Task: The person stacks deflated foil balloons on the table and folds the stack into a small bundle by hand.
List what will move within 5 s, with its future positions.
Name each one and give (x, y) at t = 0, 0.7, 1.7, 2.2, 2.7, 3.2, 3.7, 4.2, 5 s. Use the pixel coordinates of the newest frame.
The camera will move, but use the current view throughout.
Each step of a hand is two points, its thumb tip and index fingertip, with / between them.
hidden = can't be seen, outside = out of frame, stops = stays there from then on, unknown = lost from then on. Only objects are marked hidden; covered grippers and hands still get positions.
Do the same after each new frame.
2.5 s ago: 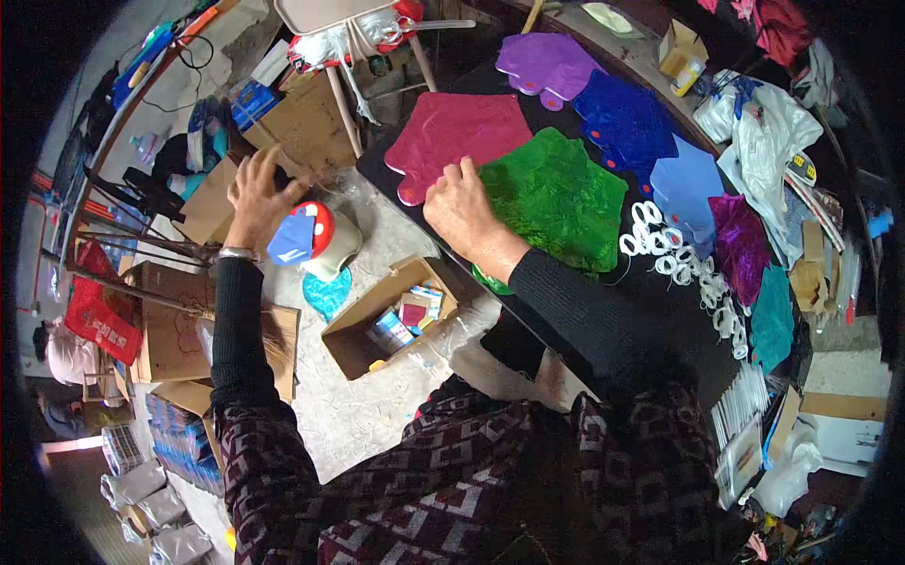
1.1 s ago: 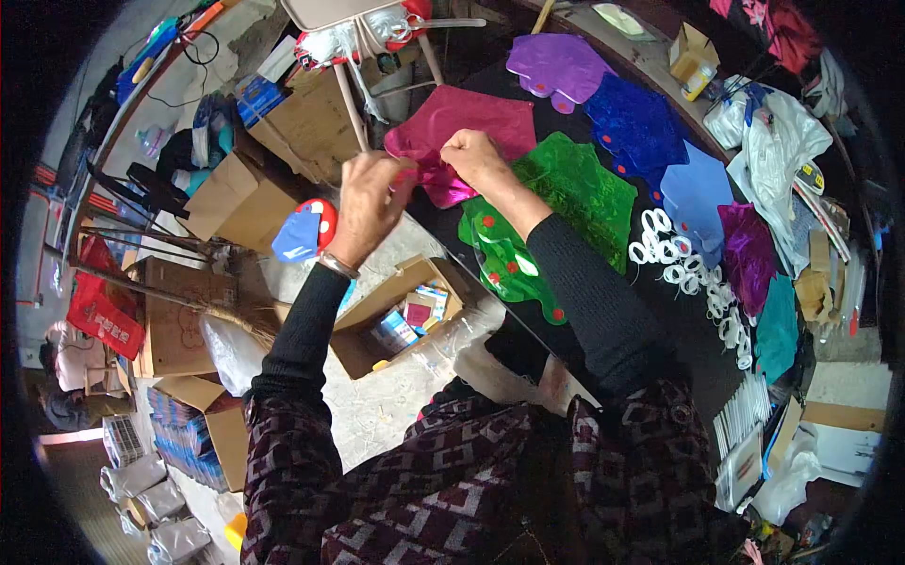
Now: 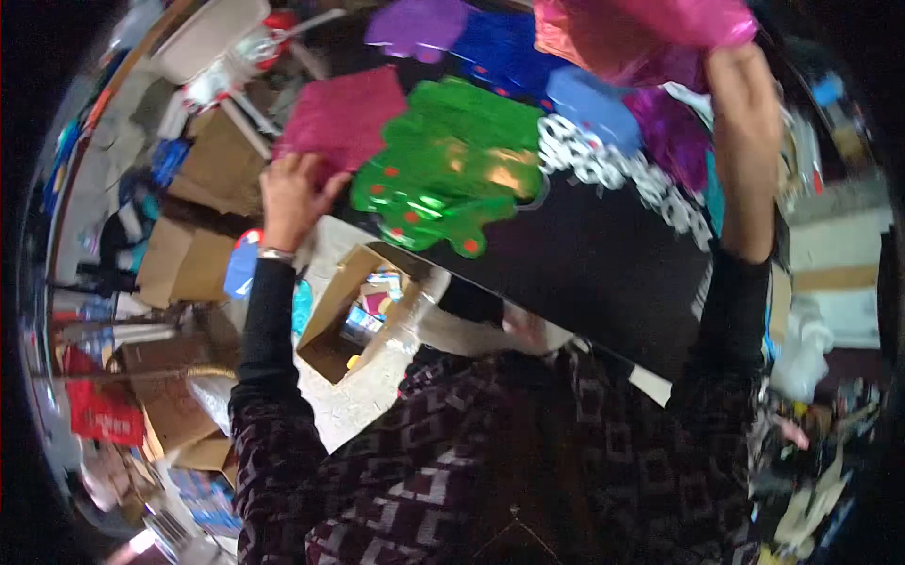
pink foil balloon: (639, 31) (642, 279) (630, 311) (630, 311) (630, 311) hidden hidden hidden hidden
green foil balloon: (464, 153) (464, 153) (459, 147) (468, 90) (645, 249) (622, 282) (632, 287) (610, 290) (613, 293)
left hand: (345, 179)/(320, 165) (247, 212)/(249, 173) (311, 232)/(312, 192) (400, 205)/(395, 171) (438, 214)/(437, 174) (442, 214)/(436, 174) (597, 248)/(616, 217) (579, 257)/(604, 228) (540, 329)/(571, 302)
right hand: (711, 68)/(700, 49) (630, 350)/(630, 326) (477, 203)/(476, 196) (527, 100)/(527, 80) (704, 291)/(700, 284) (665, 336)/(659, 321) (672, 345)/(690, 320) (650, 327)/(674, 305) (610, 370)/(627, 345)

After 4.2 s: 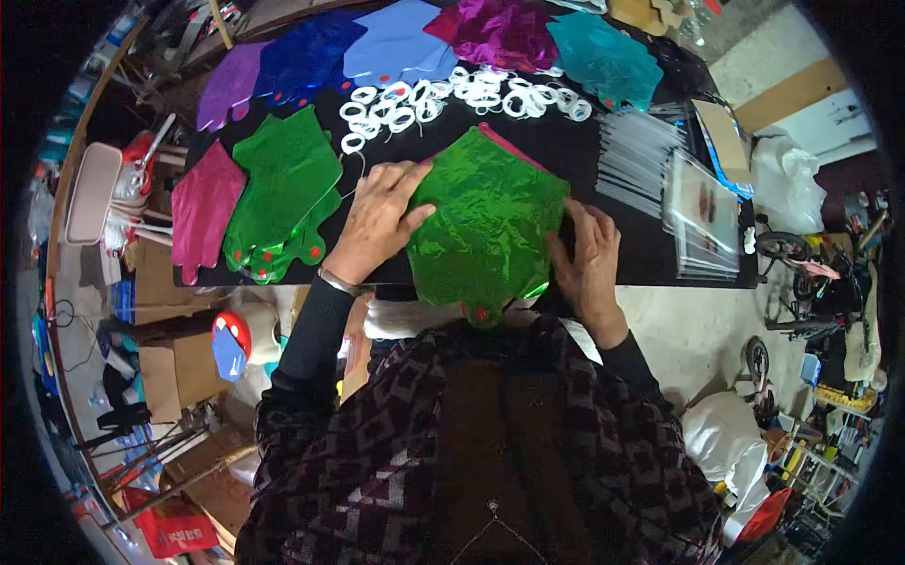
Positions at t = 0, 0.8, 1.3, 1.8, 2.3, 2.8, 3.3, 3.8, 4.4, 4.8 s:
green foil balloon: (486, 220) (476, 226) (477, 219) (479, 209) (452, 197) stops
left hand: (425, 208)/(432, 165) (410, 300)/(421, 260) (430, 296)/(435, 257) (430, 289)/(436, 249) (423, 290)/(357, 166) (428, 316)/(387, 163) (247, 114)/(239, 99) (242, 102)/(243, 97) (234, 111)/(231, 96) (240, 111)/(232, 109)
right hand: (550, 238)/(563, 201) (519, 306)/(518, 273) (504, 300)/(502, 272) (507, 290)/(501, 263) (403, 248)/(371, 213) (393, 282)/(389, 288) (687, 369)/(677, 356) (666, 382)/(663, 373) (656, 361)/(651, 365) (622, 330)/(627, 322)

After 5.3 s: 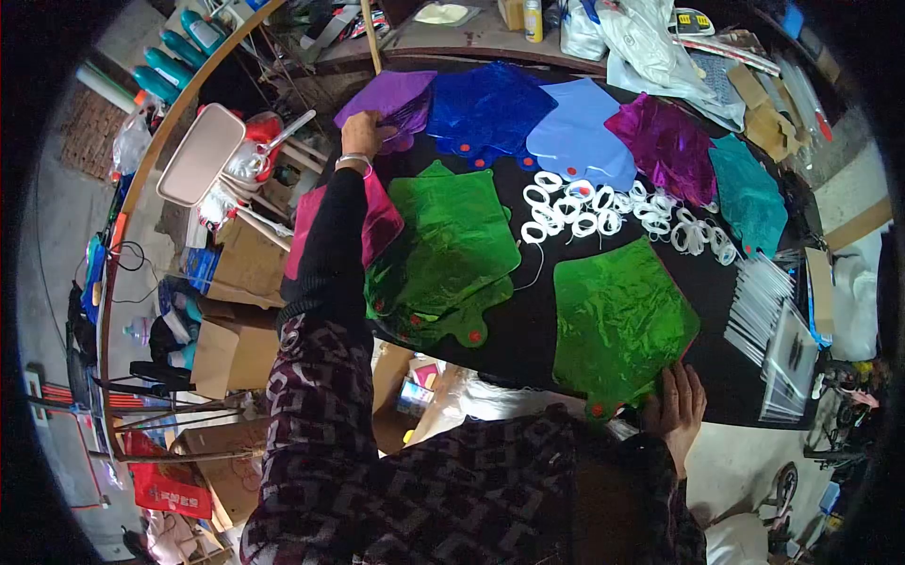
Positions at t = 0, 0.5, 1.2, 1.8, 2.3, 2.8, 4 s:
green foil balloon: (622, 322) (628, 324) (638, 328) (638, 330) (637, 332) (642, 286) (642, 286)
purple foil balloon: (387, 102) (389, 103) (390, 101) (390, 100) (387, 103) (389, 104) (265, 52)
left hand: (391, 128)/(377, 123) (393, 136)/(383, 132) (396, 137)/(389, 144) (385, 129)/(372, 137) (379, 125)/(372, 128) (380, 125)/(371, 125) (212, 70)/(210, 74)
right hand: (653, 397)/(665, 372) (662, 384)/(677, 355) (684, 384)/(684, 367) (704, 373)/(698, 368) (704, 370)/(700, 364) (537, 203)/(508, 174) (403, 145)/(410, 146)

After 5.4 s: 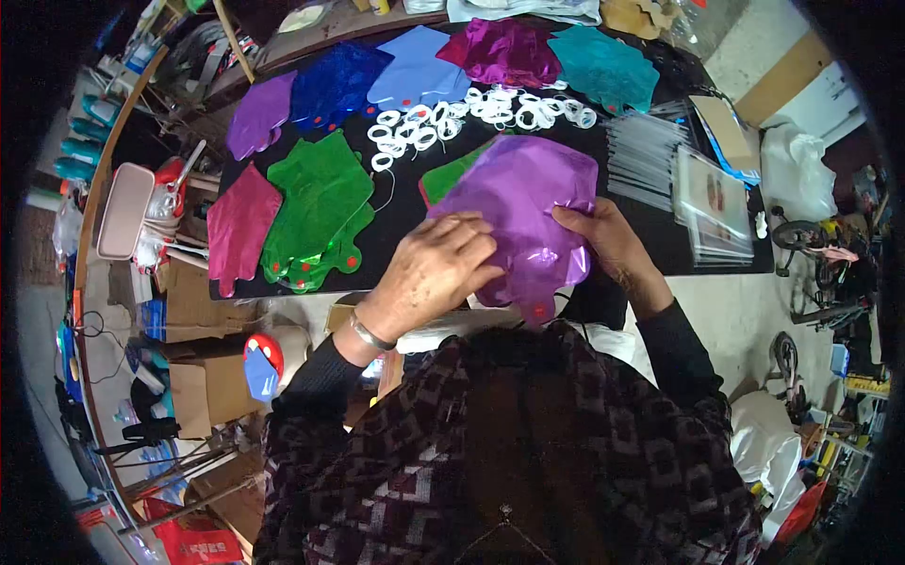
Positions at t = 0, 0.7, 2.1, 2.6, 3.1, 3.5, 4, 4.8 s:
purple foil balloon: (523, 215) (514, 217) (506, 213) (501, 218) (500, 220) (494, 214) (489, 216) (484, 214)
left hand: (493, 271)/(493, 250) (441, 241)/(435, 220) (441, 208)/(439, 181) (415, 271)/(410, 276) (482, 310)/(484, 312) (512, 300)/(517, 302) (518, 298)/(531, 306) (509, 302)/(517, 309)
right hand: (557, 212)/(550, 211) (588, 210)/(580, 208) (582, 238)/(582, 216) (600, 261)/(596, 241) (575, 274)/(574, 256) (547, 173)/(541, 153) (523, 158)/(517, 139) (496, 134)/(475, 129)

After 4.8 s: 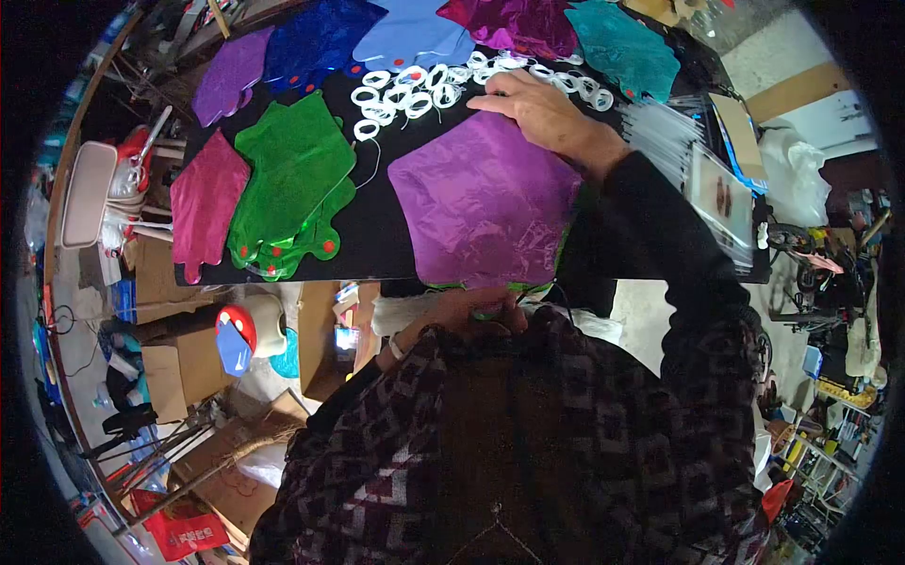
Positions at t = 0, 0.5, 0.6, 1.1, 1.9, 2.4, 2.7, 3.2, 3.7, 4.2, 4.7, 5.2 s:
purple foil balloon: (485, 201) (486, 201) (487, 201) (480, 201) (433, 186) (433, 186) (433, 186) (433, 186) (433, 186) (433, 186) hidden hidden
dark blue foil balloon: (320, 41) (320, 41) (320, 41) (320, 41) (306, 41) (312, 27) (310, 28) (308, 28) (366, 71) (475, 172) (490, 201) (497, 196)
left hand: (505, 299)/(513, 306) (506, 296)/(516, 309) (504, 294)/(516, 309) (500, 280)/(513, 299) (343, 290)/(358, 266) (301, 76)/(296, 54) (300, 81)/(295, 62) (315, 76)/(299, 66) unknown
right hand: (502, 107)/(478, 99) (497, 110)/(489, 110) (499, 112)/(493, 112) (364, 66)/(364, 56) (326, 55)/(339, 54) (321, 51)/(337, 49) (321, 48)/(337, 48) (321, 31)/(331, 34) unknown

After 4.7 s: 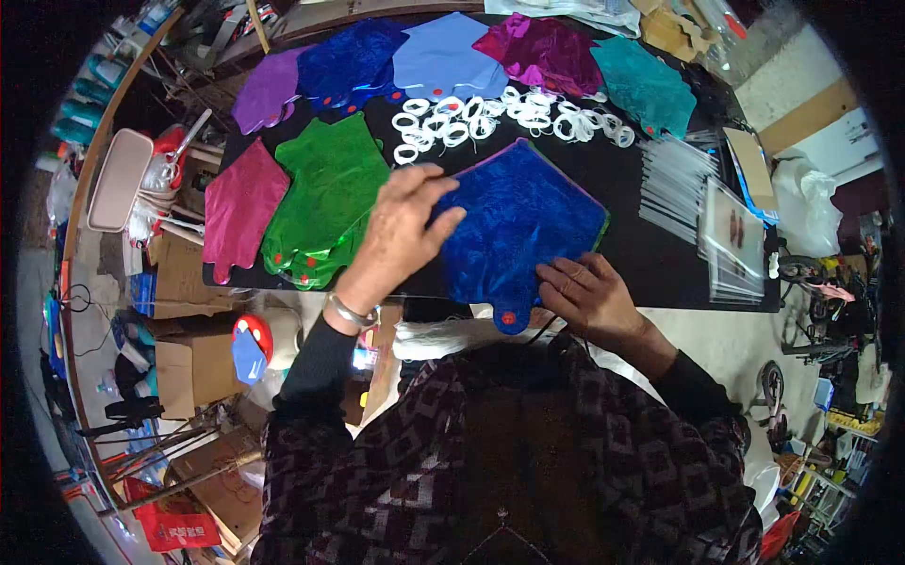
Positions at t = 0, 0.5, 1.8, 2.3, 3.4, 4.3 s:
light blue foil balloon: (448, 58) (448, 58) (436, 50) (436, 46) (441, 39) (444, 35)
left hand: (452, 210)/(451, 182) (490, 232)/(480, 191) (423, 125)/(410, 98) (413, 99)/(403, 87) (442, 89)/(432, 67) (455, 90)/(442, 61)
right hand: (550, 302)/(547, 286) (557, 301)/(547, 282) (459, 73)/(460, 71) (459, 79)/(462, 76) (445, 68)/(459, 71) (455, 42)/(460, 54)

